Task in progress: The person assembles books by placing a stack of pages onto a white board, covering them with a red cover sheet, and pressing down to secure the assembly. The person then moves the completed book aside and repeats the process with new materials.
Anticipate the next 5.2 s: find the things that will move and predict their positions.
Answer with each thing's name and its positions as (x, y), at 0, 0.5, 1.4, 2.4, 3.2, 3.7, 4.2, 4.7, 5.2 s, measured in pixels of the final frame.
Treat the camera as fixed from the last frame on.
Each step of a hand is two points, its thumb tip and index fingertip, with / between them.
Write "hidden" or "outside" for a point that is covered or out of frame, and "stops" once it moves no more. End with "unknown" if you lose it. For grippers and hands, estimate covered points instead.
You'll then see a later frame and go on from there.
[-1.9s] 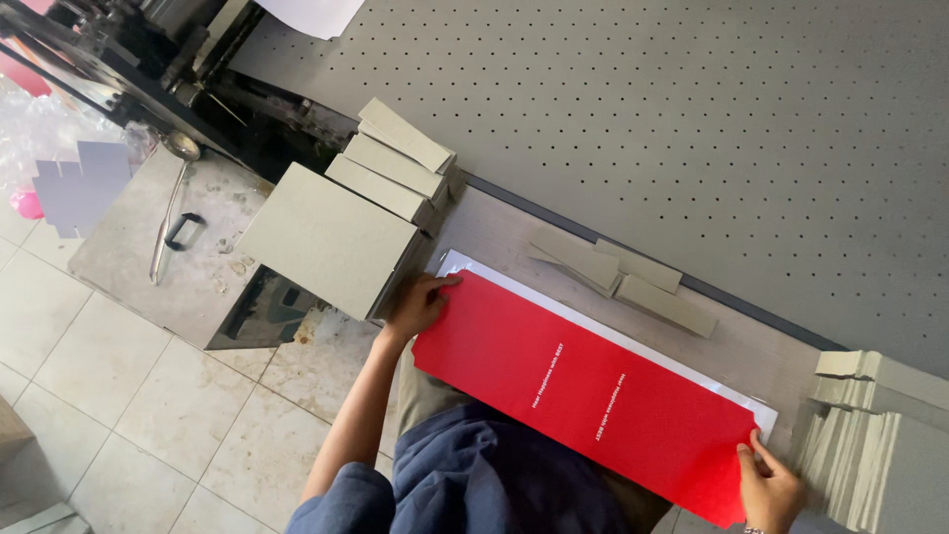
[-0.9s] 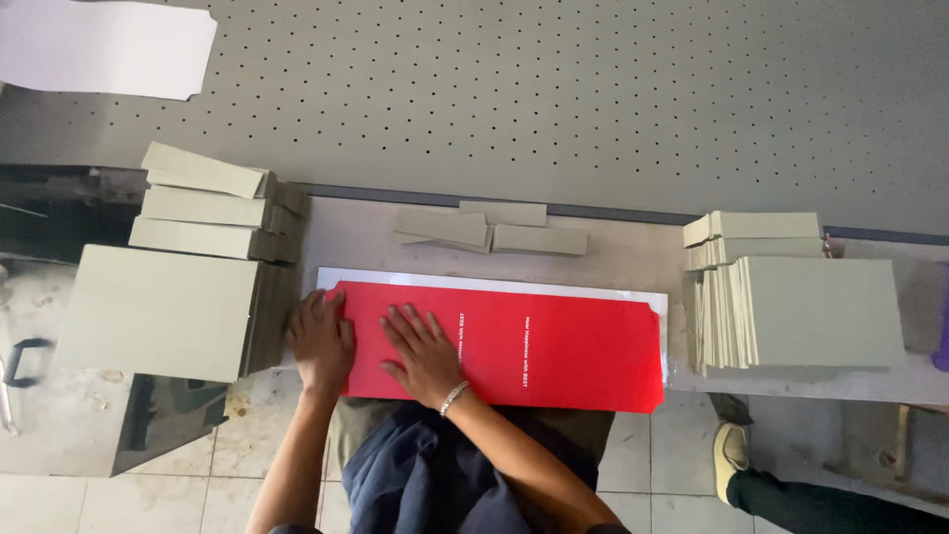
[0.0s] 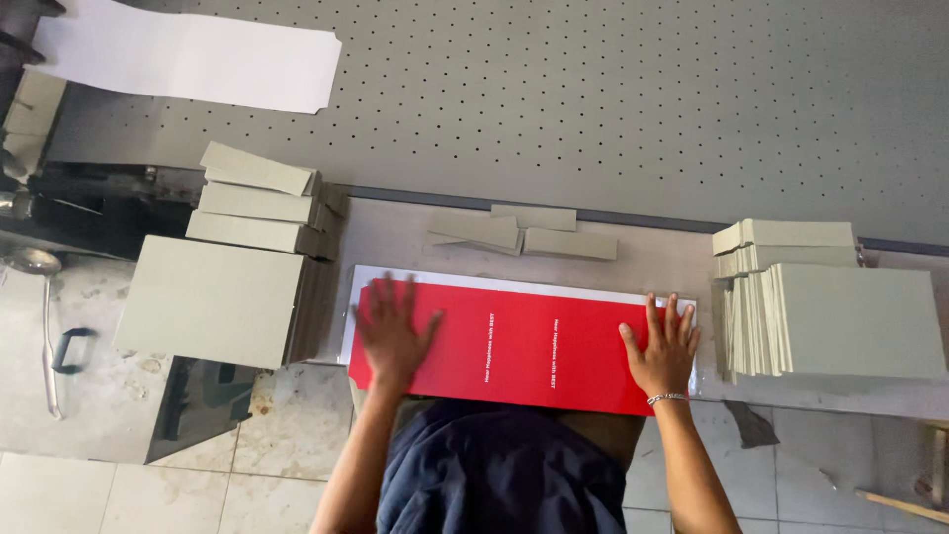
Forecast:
red cover sheet with grey boards glued on: (519, 349) (515, 357) (532, 340) (693, 131) outside stops
large grey cardboard panel: (859, 320) (859, 320) (859, 320) (859, 320) (859, 320) (825, 334) (722, 361) (618, 365) (622, 356)
left hand: (450, 318)/(424, 280) (424, 309)/(390, 275) (445, 355)/(478, 337) (521, 115)/(513, 125) (601, 181)/(589, 133) unknown
right hand: (623, 330)/(650, 299) (576, 328)/(600, 295) (640, 370)/(605, 345) (836, 127)/(888, 115) (768, 378)/(860, 326) (787, 398)/(819, 336) (707, 409)/(690, 390) (594, 403)/(577, 383) (578, 409)/(575, 373)

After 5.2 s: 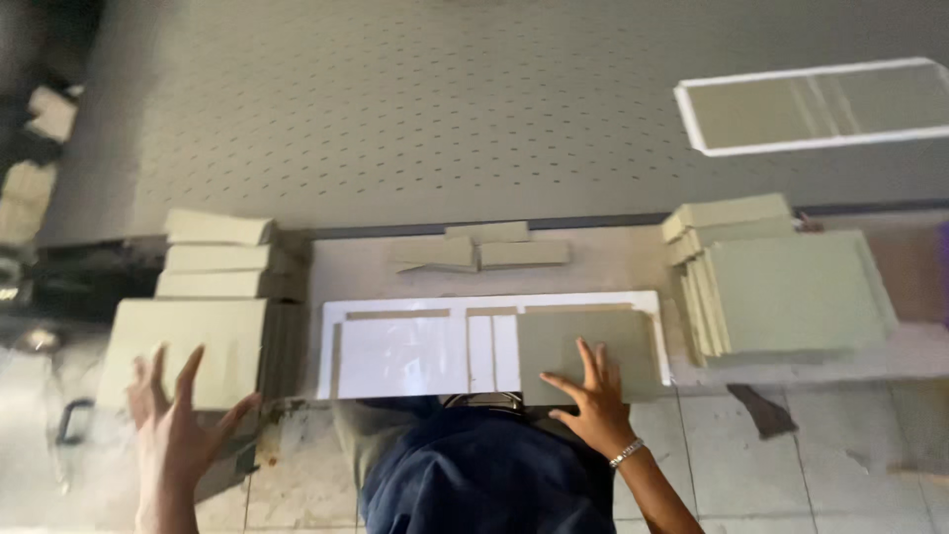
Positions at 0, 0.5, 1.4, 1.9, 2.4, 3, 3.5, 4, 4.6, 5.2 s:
large grey cardboard panel: (185, 350) (162, 364) (395, 364) stops
narrow grey cardboard strip: (433, 252) (433, 252) (433, 252) (433, 252) (437, 249) (472, 346) (477, 351) stops
narrow grey cardboard strip: (525, 252) (525, 252) (525, 252) (525, 252) (513, 245) (509, 345) (506, 349) (501, 353) stops
left hand: (252, 404)/(203, 353) (182, 410)/(194, 363) (423, 404)/(449, 389) (439, 311)/(440, 289) (411, 263)/(420, 241) (483, 383)/(480, 348) (487, 367)/(484, 344) (485, 364)/(481, 336) (439, 335)/(435, 315) (411, 338)/(362, 312)
right hand: (553, 411)/(543, 377) (539, 383)/(541, 347) (533, 382)/(537, 349) (534, 303)/(536, 279) (536, 259)/(530, 237) (503, 379)/(513, 351) (501, 367)/(507, 342) (499, 352)/(502, 319) (526, 332)/(534, 302) (563, 334)/(614, 291)

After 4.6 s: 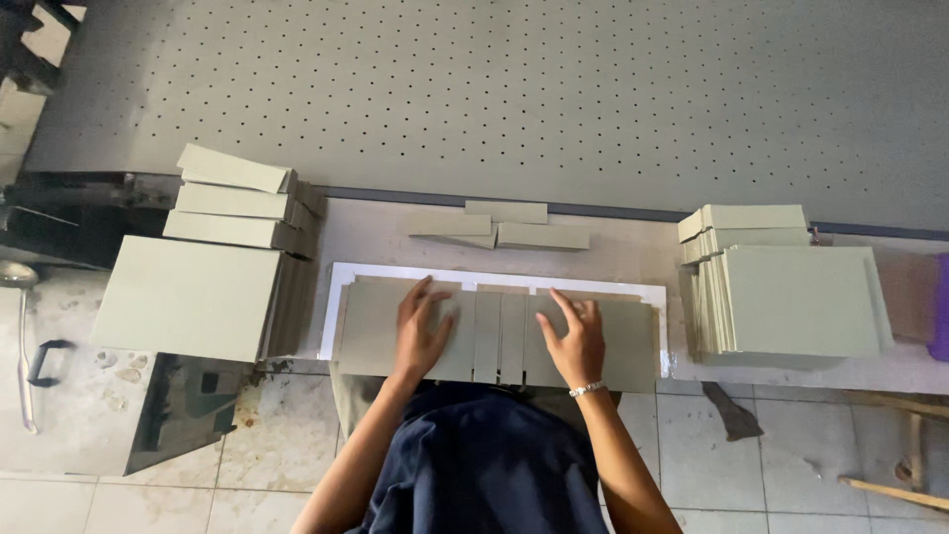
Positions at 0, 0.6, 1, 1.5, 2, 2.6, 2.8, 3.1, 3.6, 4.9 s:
red cover sheet with white back: hidden (1, 53) (1, 53) (1, 53) (1, 53) (1, 53) (1, 53) (1, 53) (1, 53) (403, 166)
left hand: (452, 314)/(450, 294) (421, 314)/(374, 282) (420, 315)/(382, 277) (474, 305)/(465, 289) (426, 306)/(400, 267) (427, 306)/(399, 268) (427, 308)/(398, 269) (427, 312)/(399, 275) (424, 310)/(394, 265) (389, 201)/(394, 176)
right hand: (538, 320)/(550, 292) (574, 327)/(630, 289) (572, 326)/(632, 291) (557, 316)/(579, 283) (523, 308)/(532, 310) (517, 426)/(512, 437) (455, 436)/(484, 436) (298, 213)/(307, 202) (318, 160)/(307, 130) (554, 184)/(547, 171)

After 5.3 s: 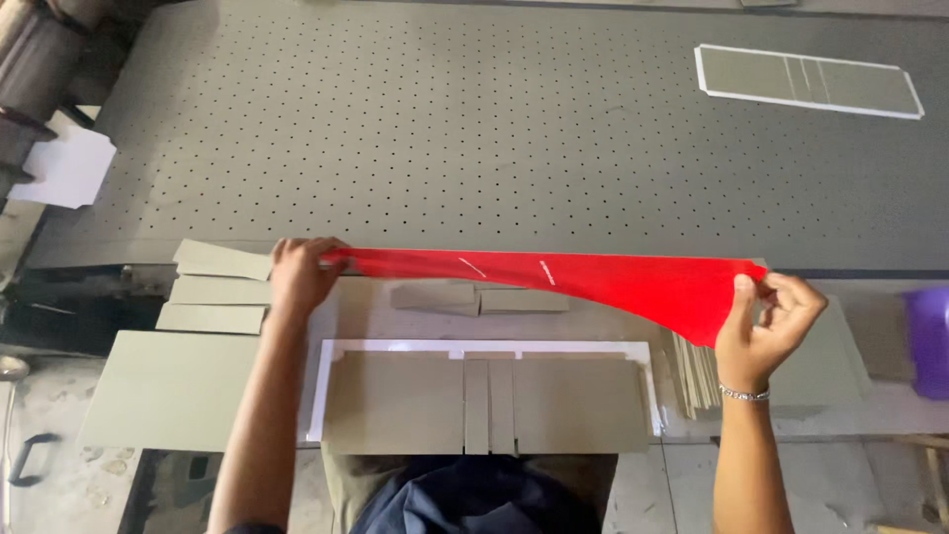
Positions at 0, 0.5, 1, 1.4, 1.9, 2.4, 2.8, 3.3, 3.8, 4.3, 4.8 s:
red cover sheet with white back: (534, 274) (482, 401) (500, 401) (498, 399) (493, 399) (478, 399) (465, 404) (464, 401) (483, 388) stops
left hand: (346, 262)/(346, 254) (278, 366)/(286, 363) (309, 379)/(317, 362) (303, 386)/(316, 363) (309, 385)/(321, 362) (331, 379)/(342, 360) (329, 389)/(350, 358) (335, 384)/(354, 361) (340, 382)/(348, 355) (382, 376)/(391, 343) (404, 365)/(379, 331)
right hand: (749, 282)/(771, 283) (646, 377)/(643, 358) (646, 388)/(640, 367) (645, 391)/(640, 366) (643, 393)/(638, 369) (649, 394)/(648, 373) (654, 389)/(653, 370) (657, 392)/(654, 374) (421, 403)/(424, 362) (576, 366)/(601, 332) (578, 363)/(610, 332)

